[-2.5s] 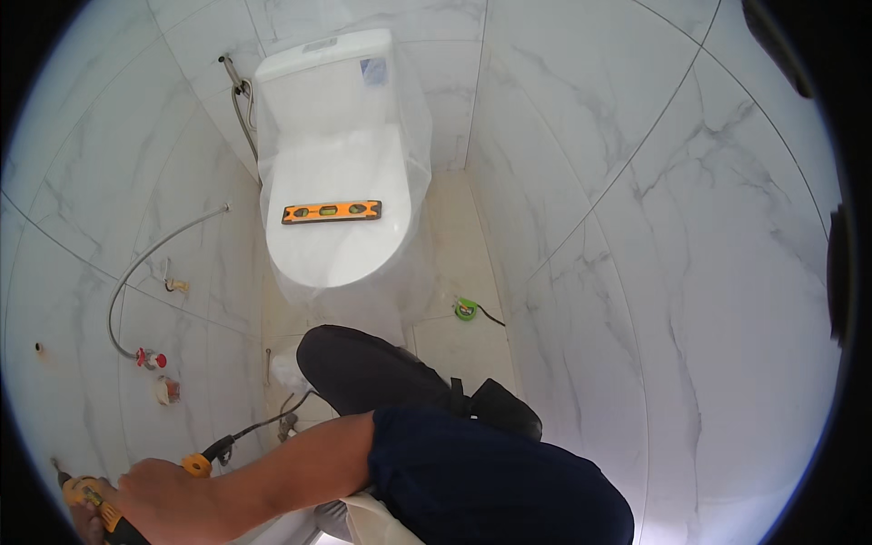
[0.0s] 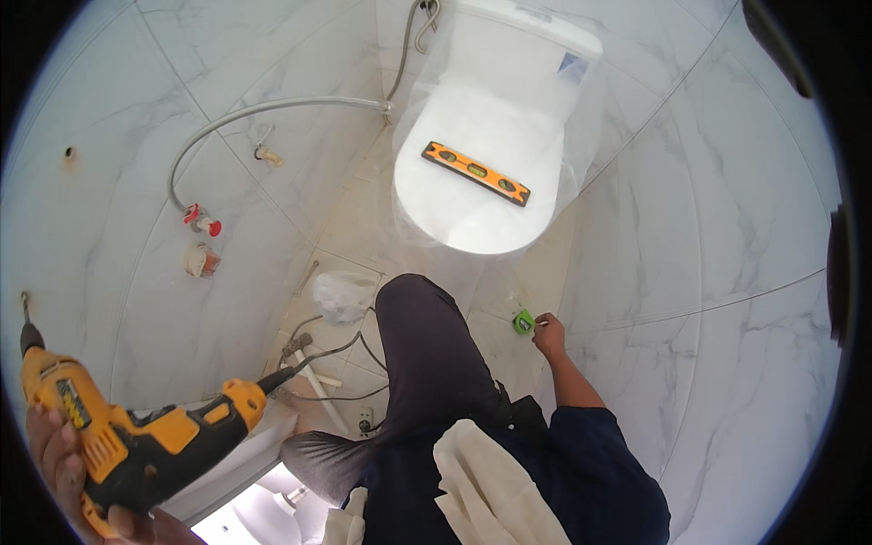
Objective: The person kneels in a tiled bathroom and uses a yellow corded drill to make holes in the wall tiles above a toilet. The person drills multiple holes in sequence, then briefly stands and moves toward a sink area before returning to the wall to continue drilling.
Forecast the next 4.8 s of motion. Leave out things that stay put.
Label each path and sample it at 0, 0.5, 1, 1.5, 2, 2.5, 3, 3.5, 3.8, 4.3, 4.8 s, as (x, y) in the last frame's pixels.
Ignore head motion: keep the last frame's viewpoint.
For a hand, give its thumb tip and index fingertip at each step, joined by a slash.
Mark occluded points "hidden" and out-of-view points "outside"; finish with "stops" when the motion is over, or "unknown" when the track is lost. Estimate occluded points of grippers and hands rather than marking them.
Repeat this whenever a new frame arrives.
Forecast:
yellow and black corded drill: hidden (112, 438) (108, 449) (87, 427) (92, 437) (91, 435) (89, 431) (90, 433) (101, 435) (110, 437) (110, 431)
cigarette: (541, 323) (534, 310) (631, 363) hidden hidden hidden hidden (267, 536) (554, 267) (419, 499) hidden
right hand: (537, 326)/(538, 321) (557, 362)/(536, 308) (529, 475)/(621, 327) unknown

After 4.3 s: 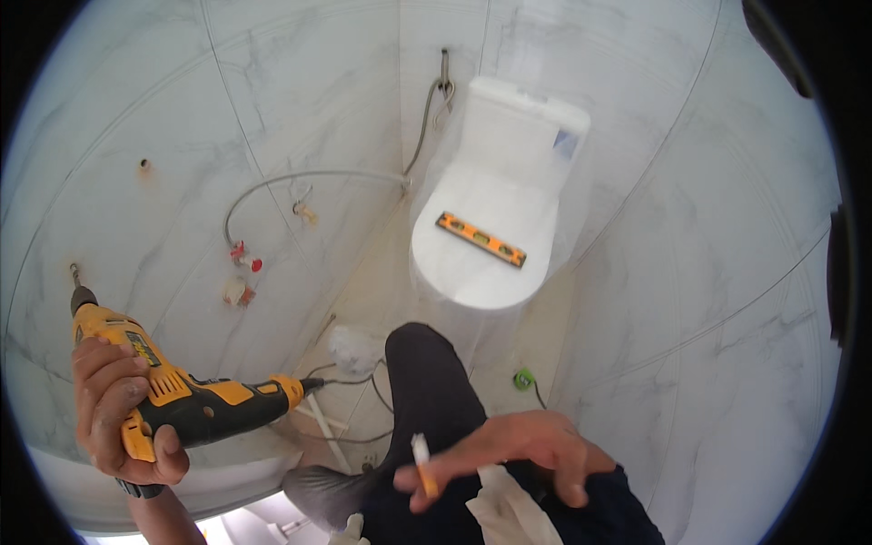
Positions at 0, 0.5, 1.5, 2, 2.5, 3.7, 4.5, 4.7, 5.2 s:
yellow and black corded drill: (161, 391) (157, 390) (159, 396) hidden hidden (125, 349) (145, 280) (137, 286) (130, 326)
cigarette: (424, 465) hidden hidden hidden hidden (337, 447) hidden hidden hidden
left hand: (169, 431)/(135, 388) (152, 444)/(117, 386) (159, 444)/(124, 391) unknown
right hand: (581, 508)/(429, 471) (628, 495)/outside (633, 521)/outside (549, 361)/(554, 360) (515, 417)/(519, 414) (344, 445)/(342, 439) (314, 428)/(311, 421) (340, 445)/(339, 438) (251, 423)/(212, 326)

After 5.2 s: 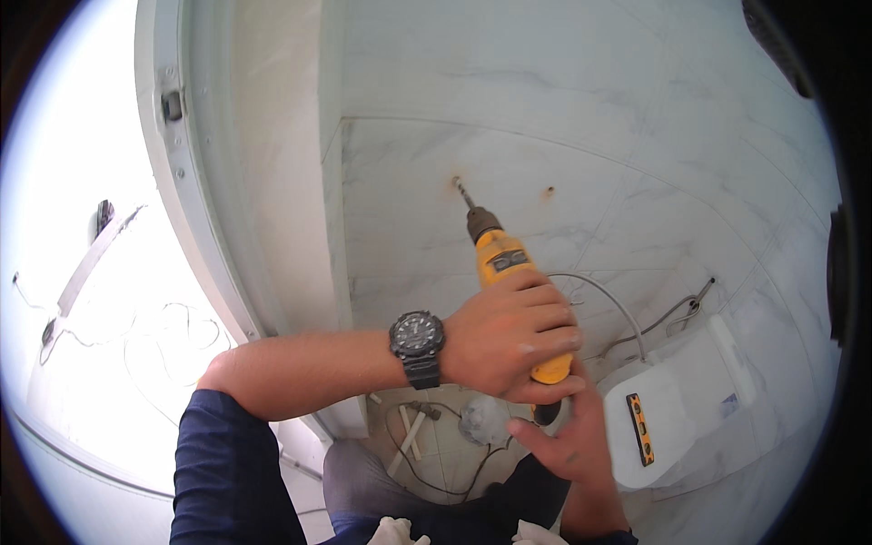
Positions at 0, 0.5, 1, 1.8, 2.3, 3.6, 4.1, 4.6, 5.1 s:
right hand: (520, 415)/(564, 347) (505, 388)/(540, 333) (515, 391)/(547, 328) (516, 380)/(542, 332) (509, 392)/(543, 319) (501, 391)/(543, 313) (501, 393)/(544, 313) (500, 394)/(535, 314) (498, 394)/(542, 312)

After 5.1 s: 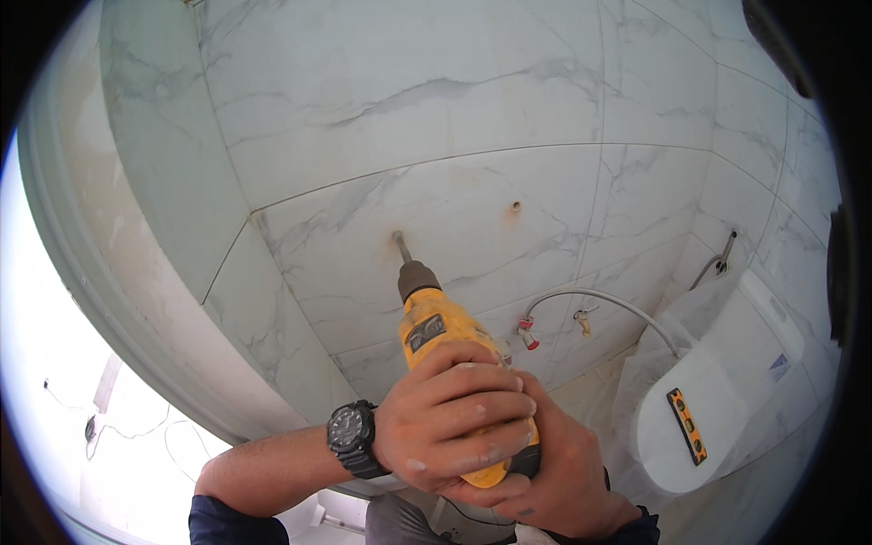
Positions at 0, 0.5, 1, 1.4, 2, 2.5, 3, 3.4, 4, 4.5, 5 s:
yellow and black corded drill: (447, 345) (448, 345) (446, 342) (446, 341) (447, 345) (446, 340) (456, 358) (487, 417) (514, 431) (519, 485) outside
left hand: (526, 475)/(522, 430) (524, 473)/(520, 428) (523, 470)/(518, 426) (517, 477)/(520, 422) (512, 462)/(515, 420) (509, 452)/(512, 408) (509, 441)/(505, 407) (550, 513)/(557, 489) (565, 424)/(553, 407) (461, 474)/(450, 476) outside
right hand: (470, 472)/(509, 373) (472, 462)/(504, 373) (473, 462)/(506, 371) (475, 471)/(511, 368) (480, 461)/(509, 367) (470, 451)/(509, 361) (470, 447)/(502, 361) (505, 506)/(538, 424) (556, 490)/(543, 416) (608, 495)/(627, 462) outside/(576, 491)

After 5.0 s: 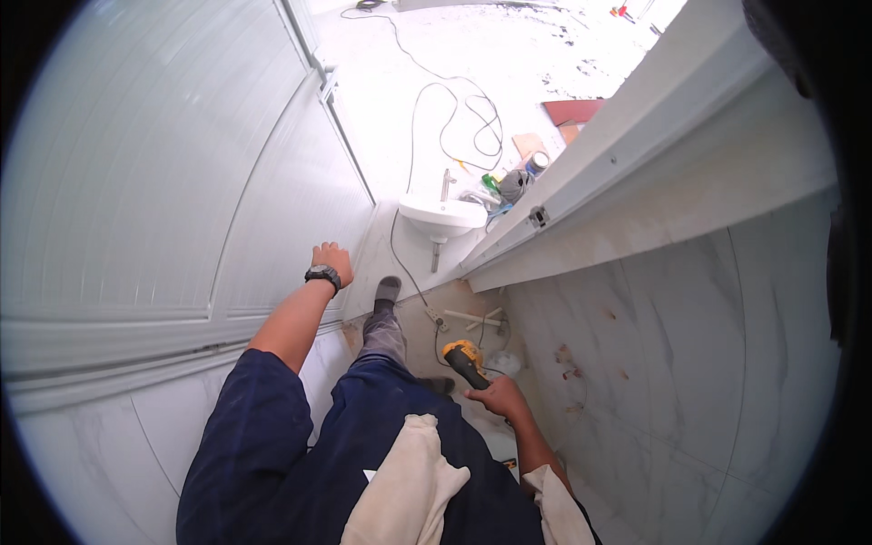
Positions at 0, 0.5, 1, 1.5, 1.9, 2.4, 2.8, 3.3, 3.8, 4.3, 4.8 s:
yellow and black corded drill: (463, 360) (493, 363) (497, 388) (487, 408) (453, 356) (431, 212) (439, 259) (455, 195) (428, 161) (401, 165) (384, 154)
white panelled door: (218, 218) (245, 114) (237, 150) (225, 174) (216, 163) (233, 98) (233, 98) (243, 96) (310, 115) (304, 137) (314, 123)
left hand: (350, 271)/(341, 263) (398, 233)/(392, 228) (328, 202)/(328, 189) (318, 200)/(313, 190) (327, 192)/(316, 189) (401, 183)/(379, 203) (381, 185)/(363, 192) (291, 192)/(287, 193) (285, 199)/(276, 200) (271, 212)/(258, 214) (277, 200)/(264, 200)
right hand: (465, 395)/(488, 402) (472, 380)/(471, 394) (488, 400)/(481, 410) (483, 416)/(473, 427) (438, 373)/(446, 386) (415, 233)/(430, 245) (411, 271)/(429, 292) (429, 223)/(445, 231) (414, 175)/(426, 185) (389, 177)/(401, 187) (377, 168)/(385, 180)

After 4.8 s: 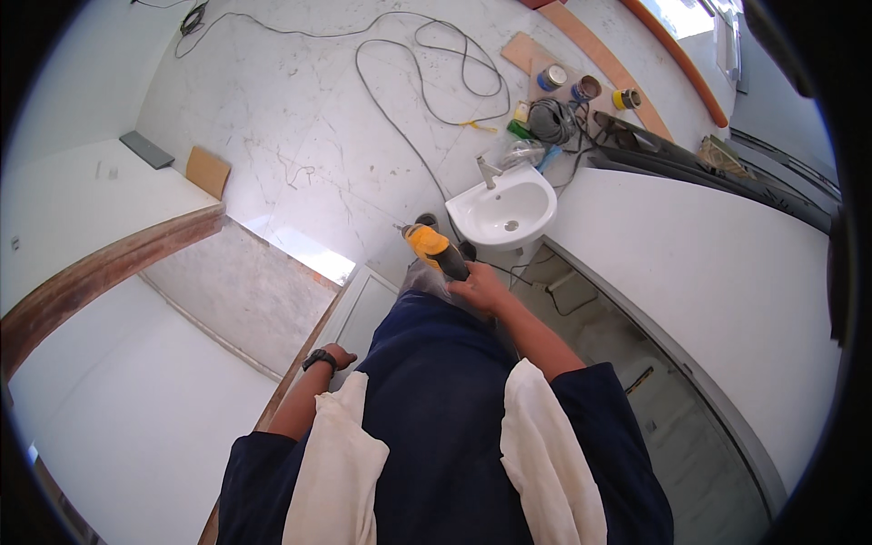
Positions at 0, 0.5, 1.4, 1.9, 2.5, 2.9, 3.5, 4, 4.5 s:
yellow and black corded drill: (433, 248) (415, 232) (480, 333) (610, 327) (459, 265) (507, 277) (446, 243) (458, 241) (529, 315)
white panelled door: (349, 324) (349, 330) (348, 356) (352, 328) (360, 326) (354, 350) (358, 321) (329, 325) hidden
left hand: (358, 358)/(340, 357) (355, 362)/(334, 360) (347, 355)/(326, 345) (352, 342)/(335, 334) (358, 330)/(343, 328) (397, 293)/(385, 279) (364, 288)/(355, 280) (338, 303)/(331, 294) (332, 221)/(329, 214)
right hand: (450, 286)/(460, 277) (437, 265)/(443, 253) (531, 391)/(523, 365) (629, 409)/(621, 366) (479, 307)/(485, 291) (521, 321)/(524, 306) (463, 296)/(467, 276) (463, 284)/(469, 273) (520, 354)/(530, 341)

